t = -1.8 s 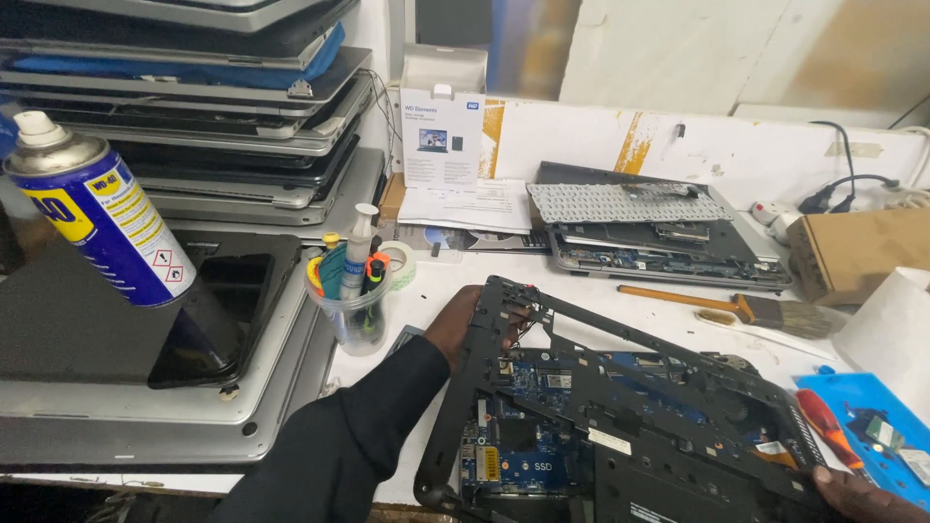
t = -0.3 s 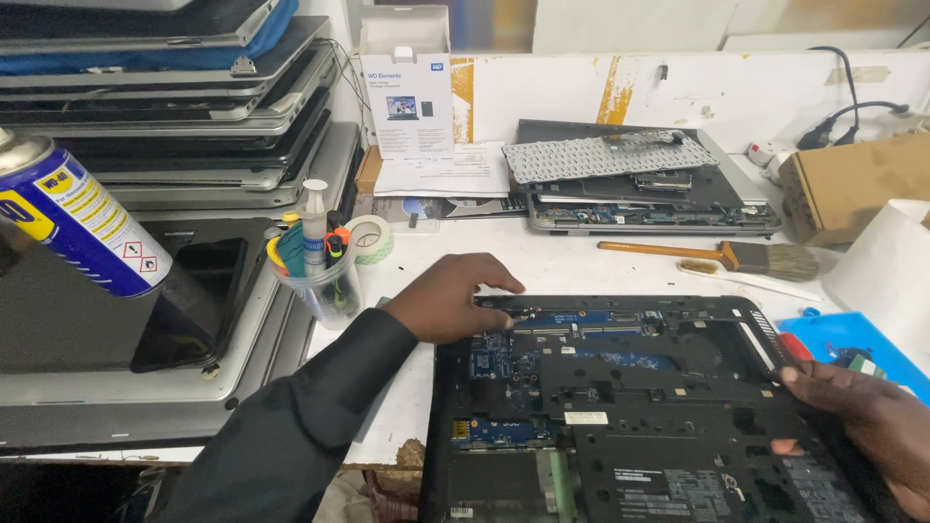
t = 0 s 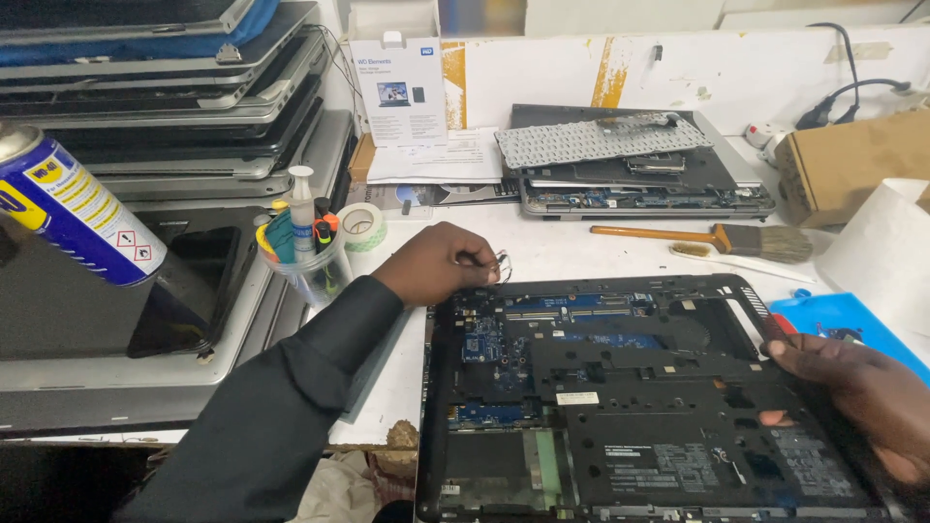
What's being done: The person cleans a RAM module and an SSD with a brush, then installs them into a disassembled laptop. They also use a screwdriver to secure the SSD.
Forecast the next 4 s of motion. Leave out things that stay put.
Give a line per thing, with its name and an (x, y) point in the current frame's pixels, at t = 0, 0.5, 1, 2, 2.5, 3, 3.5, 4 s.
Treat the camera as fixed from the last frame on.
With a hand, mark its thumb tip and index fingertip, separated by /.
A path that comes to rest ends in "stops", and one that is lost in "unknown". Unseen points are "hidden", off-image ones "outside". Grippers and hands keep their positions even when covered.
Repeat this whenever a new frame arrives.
black plastic laptop bottom frame: (628, 392) (621, 389) (623, 383) (618, 383) (618, 385) (609, 382) (607, 383) (611, 392)
left hand: (497, 280)/(493, 280) (473, 319)/(513, 308) (493, 295)/(496, 292) (470, 283)/(464, 292) (478, 328)/(495, 309) (480, 286)/(470, 295) (476, 280)/(477, 291) (477, 287)/(476, 298)
right hand: (765, 347)/(740, 357) (760, 341)/(735, 346) (753, 338)/(732, 335) (746, 354)/(745, 342) (750, 355)/(747, 351) (756, 357)/(740, 314) (756, 359)/(734, 314) (764, 369)/(738, 320)

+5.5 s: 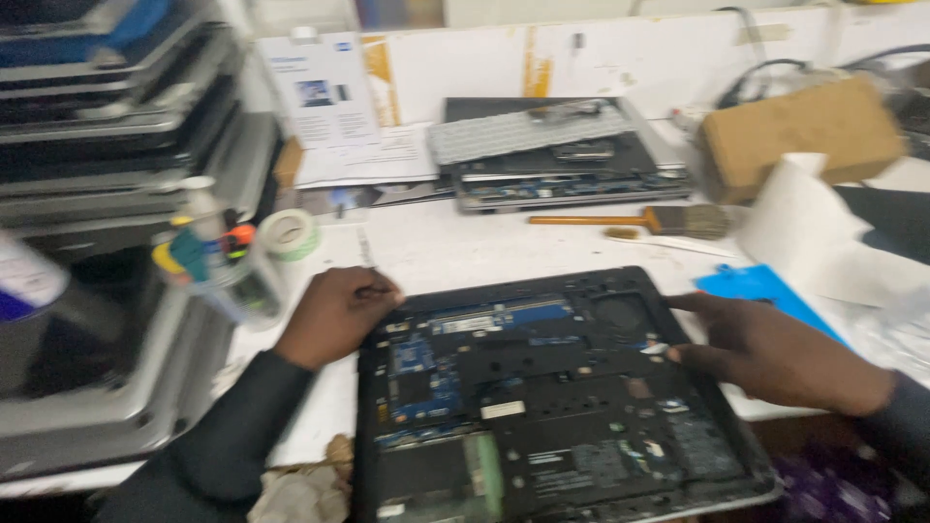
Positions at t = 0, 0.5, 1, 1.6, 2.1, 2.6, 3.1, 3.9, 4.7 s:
open laptop with blue motherboard: (545, 407) (545, 407) (533, 395) (532, 393) (538, 399) (535, 388) (529, 401) (529, 424) (534, 417)
left hand: (402, 298)/(401, 302) (365, 323)/(396, 303) (370, 324)/(383, 300) (371, 356)/(377, 300) (359, 453)/(341, 406) (418, 470)/(439, 455) (437, 457)/(432, 495) outside/(371, 470) outside/(355, 485)
right hand: (674, 352)/(653, 305) (573, 305)/(558, 257) (478, 307)/(461, 291) (480, 315)/(457, 300) (486, 315)/(460, 302) (467, 313)/(455, 307) (421, 334)/(382, 330) (463, 311)/(457, 302) (649, 470)/(612, 401)

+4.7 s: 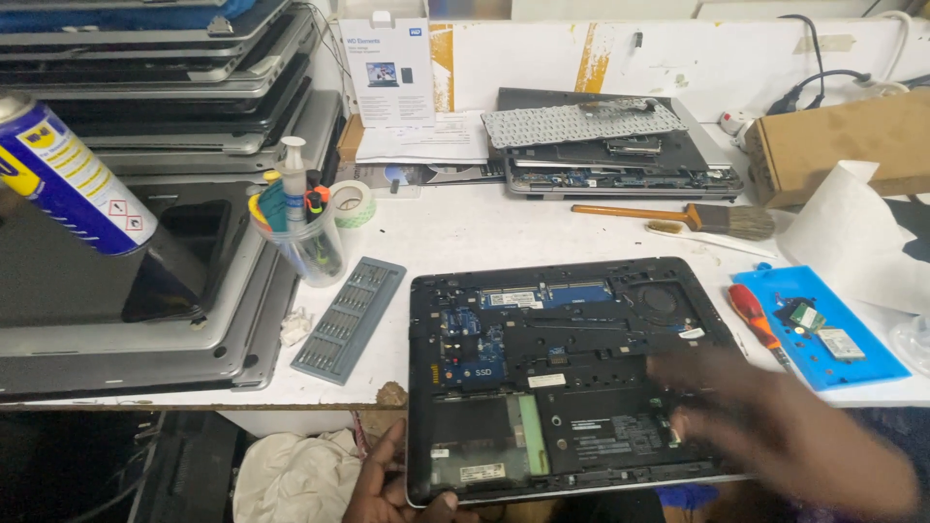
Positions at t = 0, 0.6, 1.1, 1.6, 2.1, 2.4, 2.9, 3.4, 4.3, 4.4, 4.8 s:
black plastic laptop bottom frame: (567, 370) (570, 350) (573, 357) (580, 354) (567, 345) (585, 348) (590, 344) (594, 343) (588, 354) (586, 350) (566, 354)
open laptop with blue motherboard: (567, 378) (570, 359) (572, 365) (580, 363) (567, 353) (585, 356) (589, 352) (594, 351) (587, 361) (585, 358) (566, 361)
left hand: (452, 493)/(396, 426) (488, 470)/(493, 433) (527, 467)/(539, 440) (600, 498)/(597, 402) (625, 467)/(629, 392) (598, 327)/(599, 263) (614, 351)/(616, 276) (619, 349)/(617, 273) (604, 354)/(606, 293) (597, 353)/(600, 290) (473, 255)/(477, 247)
right hand: (674, 424)/(643, 365) (685, 469)/(664, 444) (766, 474)/(771, 432) (784, 416)/(776, 372) (702, 321)/(682, 294) (686, 284)/(658, 258) (683, 287)/(657, 257) (681, 290)/(654, 258) (675, 286)/(638, 238) (688, 272)/(645, 227) (638, 260)/(623, 253)

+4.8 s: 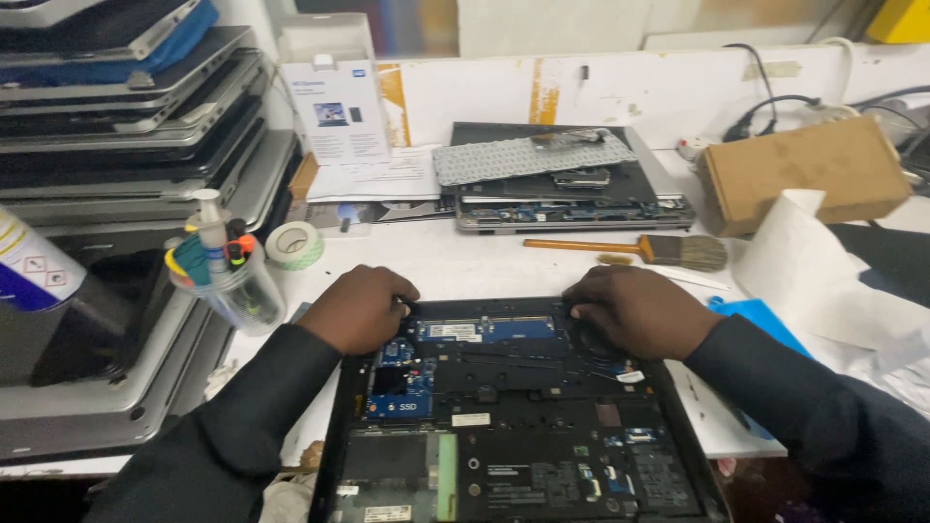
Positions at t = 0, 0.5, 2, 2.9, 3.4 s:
left hand: (408, 303)/(416, 293) (392, 306)/(407, 300) (337, 462)/(347, 413) outside/(313, 470) outside/(317, 500)
right hand: (576, 305)/(564, 297) (544, 301)/(538, 293) (633, 378)/(626, 321) outside/(672, 438) outside/(677, 459)

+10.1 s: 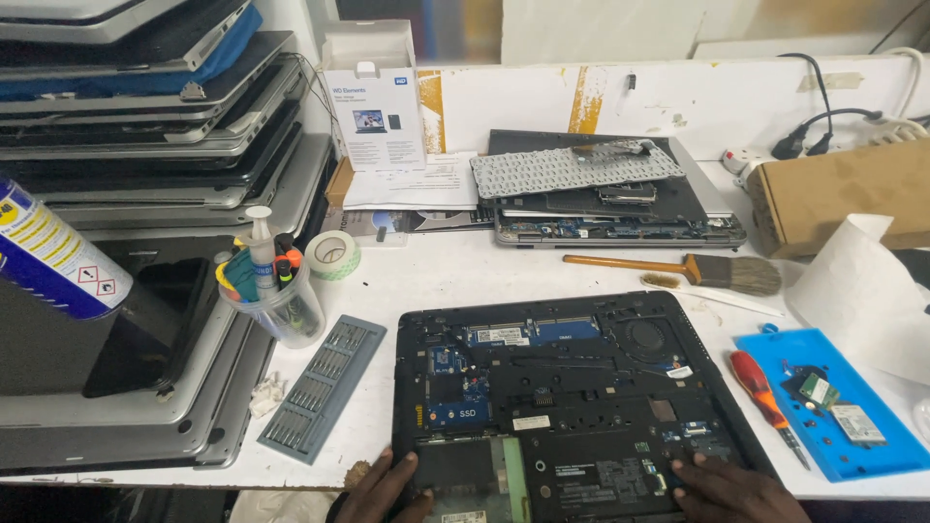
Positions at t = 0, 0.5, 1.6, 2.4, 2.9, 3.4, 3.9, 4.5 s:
black plastic laptop bottom frame: (564, 410) (565, 386) stops
open laptop with blue motherboard: (564, 418) (566, 392) stops
silver-backed laptop keyboard: (575, 166) (575, 166) (563, 154) stops
green RAM module: hidden hidden (574, 178) (557, 174) (575, 198) (519, 395) (488, 437) (599, 457)
white toothbrush: (709, 292) (709, 292) (709, 292) (709, 292) (709, 292) (709, 292) (709, 292) (769, 445)
left hand: outside/(437, 500) (413, 471)/(409, 435) (550, 190)/(548, 188) (519, 167)/(520, 158) (536, 147)/(562, 192) (444, 332)/(539, 335) (394, 391)/(505, 361) (608, 467)/(604, 389)
right hand: (694, 520)/(675, 491) (737, 442)/(731, 422) (604, 162)/(606, 162) (578, 174)/(574, 171) (604, 191)/(588, 208) (646, 259)/(653, 256) (692, 285)/(678, 278) (774, 470)/(770, 449)

